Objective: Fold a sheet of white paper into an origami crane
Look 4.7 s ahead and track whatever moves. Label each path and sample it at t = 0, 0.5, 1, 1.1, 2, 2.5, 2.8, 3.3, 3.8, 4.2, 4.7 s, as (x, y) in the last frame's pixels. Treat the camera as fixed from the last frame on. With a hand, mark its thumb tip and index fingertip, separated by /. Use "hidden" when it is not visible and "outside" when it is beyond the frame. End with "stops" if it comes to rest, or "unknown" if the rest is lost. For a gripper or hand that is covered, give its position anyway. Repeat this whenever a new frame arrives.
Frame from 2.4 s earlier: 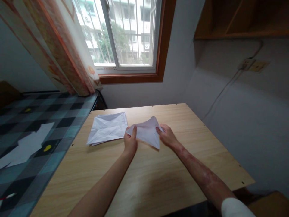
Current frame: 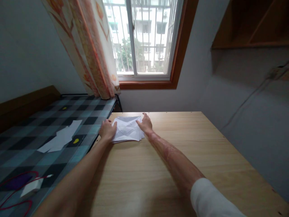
creased white paper sheet: (127, 128) (128, 129) (130, 128) (130, 128) (124, 126) (124, 126) (124, 126) (124, 126) (124, 126) (124, 125) (125, 123)
left hand: (116, 121)/(112, 122) (129, 129)/(127, 122) (129, 128)/(126, 122) (128, 128)/(125, 122) (162, 147)/(161, 135) (162, 148)/(161, 134) (162, 149)/(161, 134) (162, 149)/(161, 135) (146, 139)/(146, 130) (124, 139)/(123, 130) (122, 134)/(123, 130)
right hand: (137, 120)/(142, 114) (129, 133)/(132, 124) (136, 131)/(138, 123) (140, 133)/(142, 124) (171, 143)/(170, 132) stops

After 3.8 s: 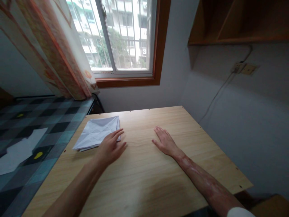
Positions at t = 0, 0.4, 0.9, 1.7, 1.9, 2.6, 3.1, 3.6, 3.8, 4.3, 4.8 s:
creased white paper sheet: (98, 132) (99, 130) (100, 127) (120, 125) (139, 133) (145, 133) (146, 136) (145, 137) (145, 137) (146, 136) (148, 142)
left hand: (125, 143)/(125, 132) (100, 146)/(100, 136) (97, 140)/(100, 136) (119, 139)/(124, 133) (141, 145)/(145, 140) (136, 146)/(138, 142) (132, 140)/(129, 140) (139, 147)/(141, 141) (140, 146)/(141, 142) (137, 142)/(136, 141) (132, 136)/(130, 135)
right hand: (153, 140)/(154, 130) (153, 140)/(153, 132) (153, 141)/(153, 132) (154, 141)/(155, 128) (157, 141)/(154, 127) (160, 137)/(154, 135) (160, 135)/(160, 130) (154, 145)/(154, 133) (154, 145)/(154, 133) (158, 136)/(155, 137) (160, 134)/(160, 138)

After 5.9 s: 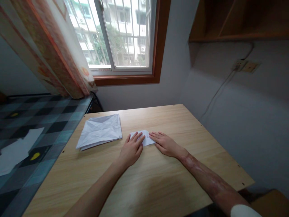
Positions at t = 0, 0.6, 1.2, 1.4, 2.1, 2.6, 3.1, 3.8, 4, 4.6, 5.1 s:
creased white paper sheet: (145, 138) (142, 138) (145, 139) (145, 139) (139, 136) (145, 130) (148, 138) (144, 139) stops
left hand: (141, 145)/(146, 137) (142, 146)/(145, 137) (147, 144)/(145, 138) (147, 144)/(146, 139) (144, 140)/(143, 141) (137, 136)/(137, 138) (142, 143)/(147, 140) (139, 143)/(145, 135) (139, 143)/(146, 137) (138, 144)/(145, 135) (145, 145)/(145, 138)
right hand: (156, 145)/(148, 136) (143, 147)/(143, 131) (156, 144)/(152, 139) (152, 138)/(151, 133) (146, 139)/(142, 139) (152, 129)/(154, 122) (152, 134)/(149, 133) (151, 158)/(147, 140) (153, 158)/(148, 141) (144, 150)/(141, 132) (153, 152)/(149, 137)

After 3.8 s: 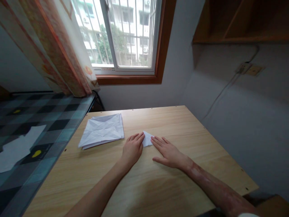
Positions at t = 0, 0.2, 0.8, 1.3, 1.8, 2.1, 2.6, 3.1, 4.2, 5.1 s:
creased white paper sheet: (146, 139) (147, 140) (146, 140) (147, 139) (150, 138) (152, 135) (148, 139) (148, 140) (151, 141) (149, 141)
left hand: (141, 143)/(147, 135) (141, 143)/(148, 137) (140, 144)/(147, 135) (147, 146)/(147, 139) (146, 142)/(147, 141) (148, 139)/(147, 138) (140, 136)/(143, 134) (142, 142)/(143, 138) (142, 143)/(147, 142) (145, 143)/(146, 140)
right hand: (153, 159)/(149, 140) (155, 159)/(151, 141) (146, 151)/(143, 132) (155, 152)/(151, 138) (154, 146)/(152, 137) (152, 137)/(157, 126) (155, 136)/(149, 133) (156, 141)/(153, 140) (153, 140)/(151, 131) (153, 140)/(147, 138)

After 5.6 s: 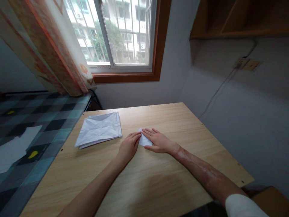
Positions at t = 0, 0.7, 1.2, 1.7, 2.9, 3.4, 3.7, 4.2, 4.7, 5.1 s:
creased white paper sheet: (144, 139) (145, 141) (145, 141) (145, 142) (144, 139) (144, 134) (149, 135) (147, 140) (147, 143) (147, 147)
left hand: (140, 139)/(144, 135) (139, 138)/(138, 138) (140, 140)/(139, 140) (143, 142)/(146, 141) (144, 148)/(146, 145) (137, 135)/(138, 135) (140, 138)/(138, 138) (144, 146)/(147, 141) (143, 144)/(143, 136) (143, 143)/(142, 133)
right hand: (145, 147)/(141, 132) (146, 154)/(145, 135) (146, 153)/(145, 135) (146, 151)/(144, 135) (148, 137)/(144, 133) (148, 135)/(149, 136) (152, 129)/(152, 129) (149, 136)/(149, 135) (149, 134)/(149, 135) (148, 138)/(147, 136)

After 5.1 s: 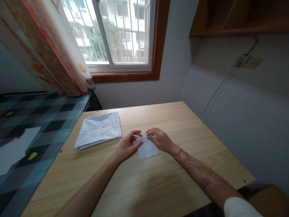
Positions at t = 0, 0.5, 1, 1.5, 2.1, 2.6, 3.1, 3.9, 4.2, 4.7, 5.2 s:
creased white paper sheet: (147, 147) (144, 140) (144, 139) (145, 140) (147, 142) (148, 142) (144, 140) (144, 141) (143, 139) stops
left hand: (143, 143)/(142, 134) (136, 133)/(137, 133) (135, 133)/(138, 136) (140, 142)/(144, 141) (145, 143)/(145, 139) (145, 146)/(149, 140) (144, 143)/(145, 135) (143, 144)/(144, 132) (141, 141)/(137, 131) (135, 137)/(135, 131) (138, 140)/(144, 132)
right hand: (148, 138)/(147, 136) (148, 137)/(149, 138) (149, 136)/(150, 136) (149, 135)/(150, 136) (148, 138)/(146, 133) (149, 138)/(148, 130) (147, 142)/(143, 140) (153, 158)/(147, 142) (152, 158)/(147, 141) (147, 154)/(144, 138) (147, 155)/(143, 138)

